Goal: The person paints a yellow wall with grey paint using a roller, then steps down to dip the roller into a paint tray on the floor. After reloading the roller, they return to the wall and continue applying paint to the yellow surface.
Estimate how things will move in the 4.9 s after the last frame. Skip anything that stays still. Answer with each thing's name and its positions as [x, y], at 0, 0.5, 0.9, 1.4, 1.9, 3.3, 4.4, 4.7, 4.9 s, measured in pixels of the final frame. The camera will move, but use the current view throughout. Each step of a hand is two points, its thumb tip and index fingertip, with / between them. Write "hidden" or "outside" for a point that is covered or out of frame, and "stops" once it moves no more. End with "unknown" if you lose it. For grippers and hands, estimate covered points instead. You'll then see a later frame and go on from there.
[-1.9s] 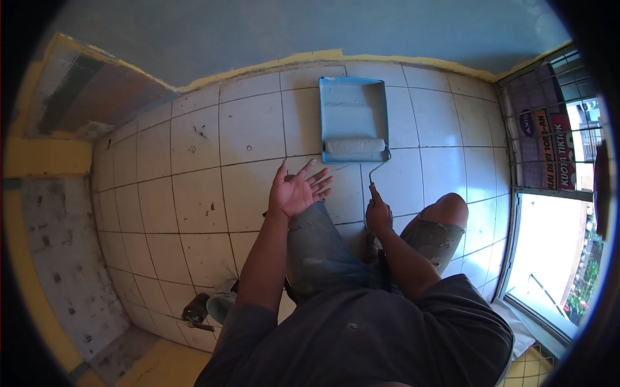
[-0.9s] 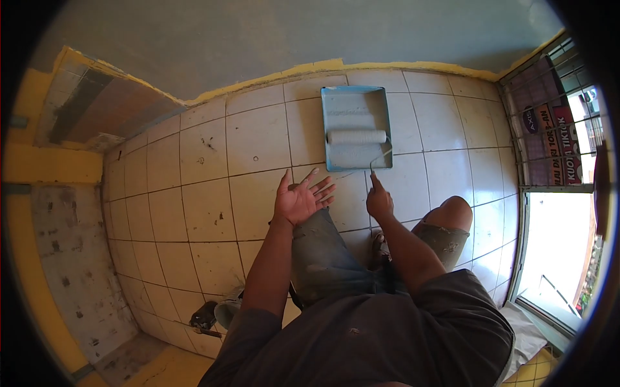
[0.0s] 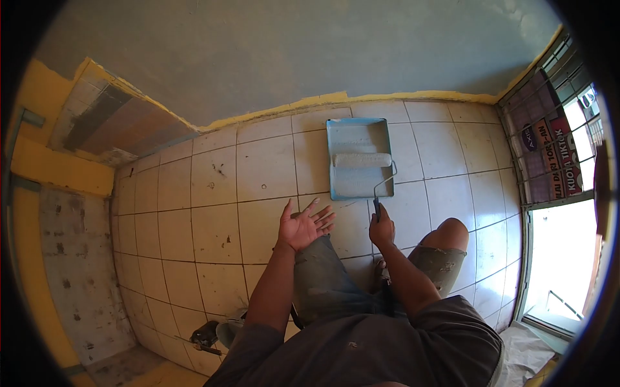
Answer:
paint roller with blue handle: [363, 161] [363, 155] [359, 153] [356, 154] [355, 148] [363, 117] hidden hidden hidden
left hand: [290, 199]/[320, 198] [291, 199]/[320, 198] [290, 199]/[320, 198] [289, 199]/[319, 199] [289, 200]/[319, 199] [283, 205]/[315, 201] outside [136, 383]/[143, 377] [67, 336]/[82, 338]
right hand: [374, 215]/[381, 203] [374, 215]/[381, 205] [372, 216]/[378, 207] [369, 220]/[374, 213] [367, 221]/[365, 216] [382, 198]/[382, 208] unknown

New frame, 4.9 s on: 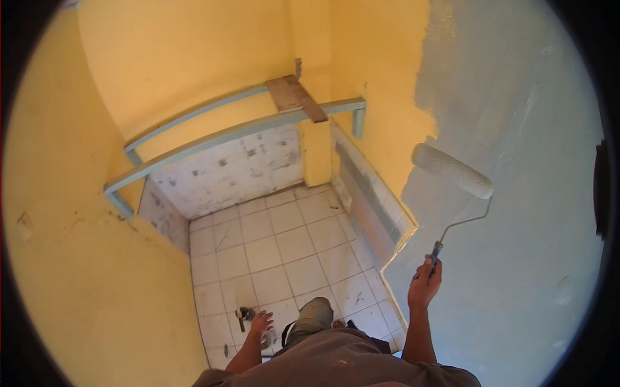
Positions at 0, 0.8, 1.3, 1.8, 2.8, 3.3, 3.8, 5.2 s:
paint roller with blue handle: [453, 171] [381, 7] outside outside [401, 67] [396, 102] [401, 68] [392, 117]
left hand: [271, 314]/[267, 312] [247, 115]/[246, 103] [265, 117]/[266, 104] [265, 119]/[267, 105] stops
right hand: [429, 259]/[423, 259] [372, 70]/[382, 64] [387, 39]/[397, 31] [390, 16]/[399, 9] [374, 114]/[384, 108] [364, 142]/[373, 138] [372, 114]/[382, 111] [359, 150]/[369, 151]

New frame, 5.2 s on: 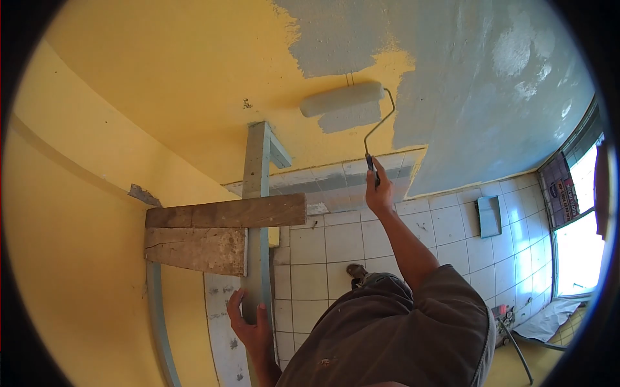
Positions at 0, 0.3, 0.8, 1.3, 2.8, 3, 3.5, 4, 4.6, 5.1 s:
paint roller with blue handle: [342, 99] [331, 62] [343, 117] [373, 155] [387, 48] [388, 56] [387, 66] outside outside outside
right hand: [370, 171]/[373, 158] [364, 144]/[366, 135] [363, 178]/[362, 185] [389, 206]/[386, 215] [414, 128]/[409, 139] [412, 132]/[407, 142] [415, 144]/[414, 139] [423, 67]/[418, 52] [433, 10]/outside [459, 58]/[460, 32]

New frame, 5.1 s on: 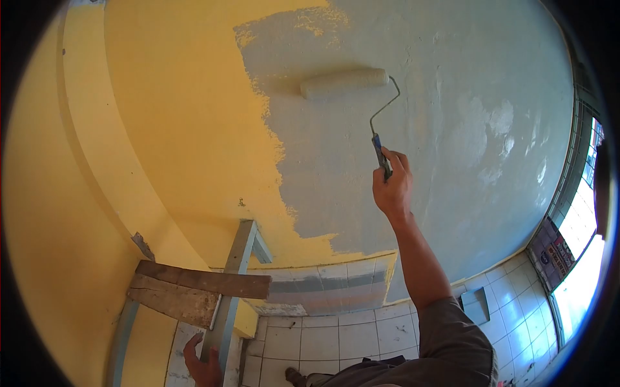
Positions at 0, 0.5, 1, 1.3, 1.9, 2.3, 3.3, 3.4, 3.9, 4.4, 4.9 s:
paint roller with blue handle: [345, 82] [322, 1] [338, 70] [348, 131] [357, 195] [370, 247] [321, 254] [319, 251] [316, 234] [319, 245] [308, 199]
right hand: [383, 168]/[385, 147] [357, 65]/[360, 49] [371, 153]/[373, 133] [374, 212]/[376, 196] [376, 259]/[378, 252] [386, 295]/[387, 293] [330, 298]/[334, 296] [328, 296]/[332, 294] [326, 284]/[330, 280] [328, 292]/[331, 289] [321, 261]/[324, 257]

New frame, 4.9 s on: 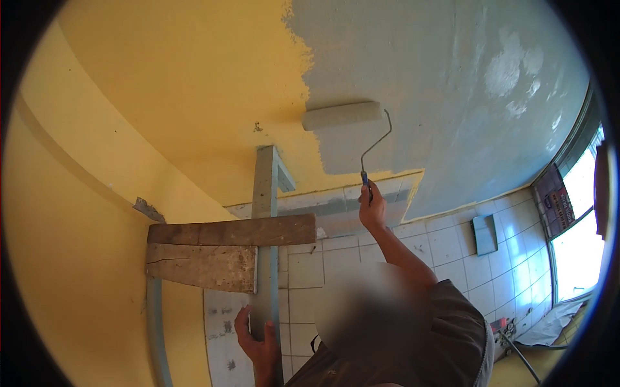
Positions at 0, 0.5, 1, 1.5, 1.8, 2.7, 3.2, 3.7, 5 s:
paint roller with blue handle: [342, 115] [328, 33] outside hidden hidden hidden hidden hidden outside
left hand: [268, 322]/[248, 308] [269, 325]/[247, 309] [264, 318]/[247, 304] [266, 317]/[248, 302] [266, 316]/[247, 303] [268, 317]/[248, 302] [268, 314]/[251, 301] [267, 315]/[250, 301] [271, 311]/[254, 297]
right hand: [364, 187]/[365, 181] [364, 130]/[369, 109] [349, 26]/outside unknown

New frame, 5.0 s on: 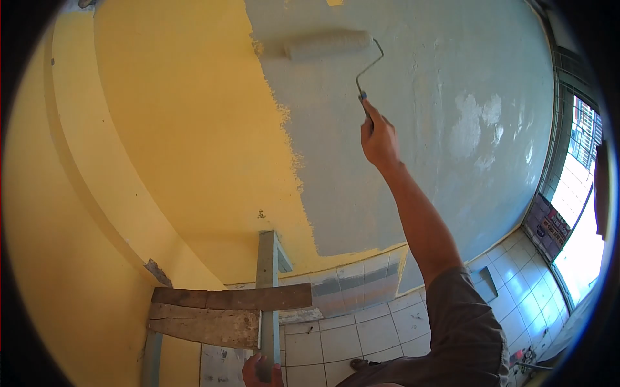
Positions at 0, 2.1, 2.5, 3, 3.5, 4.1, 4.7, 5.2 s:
paint roller with blue handle: [328, 45] outside outside outside outside outside [342, 96] [355, 160]
left hand: [274, 362]/[258, 351] [230, 322]/[207, 325] [236, 328]/[213, 330] [247, 334]/[220, 332] [248, 326]/[225, 327] stops
right hand: [368, 119]/[366, 101] outside outside [347, 38]/[344, 24] [338, 9]/outside [348, 66]/[346, 49] [372, 175]/[372, 157] [381, 228]/[382, 213]

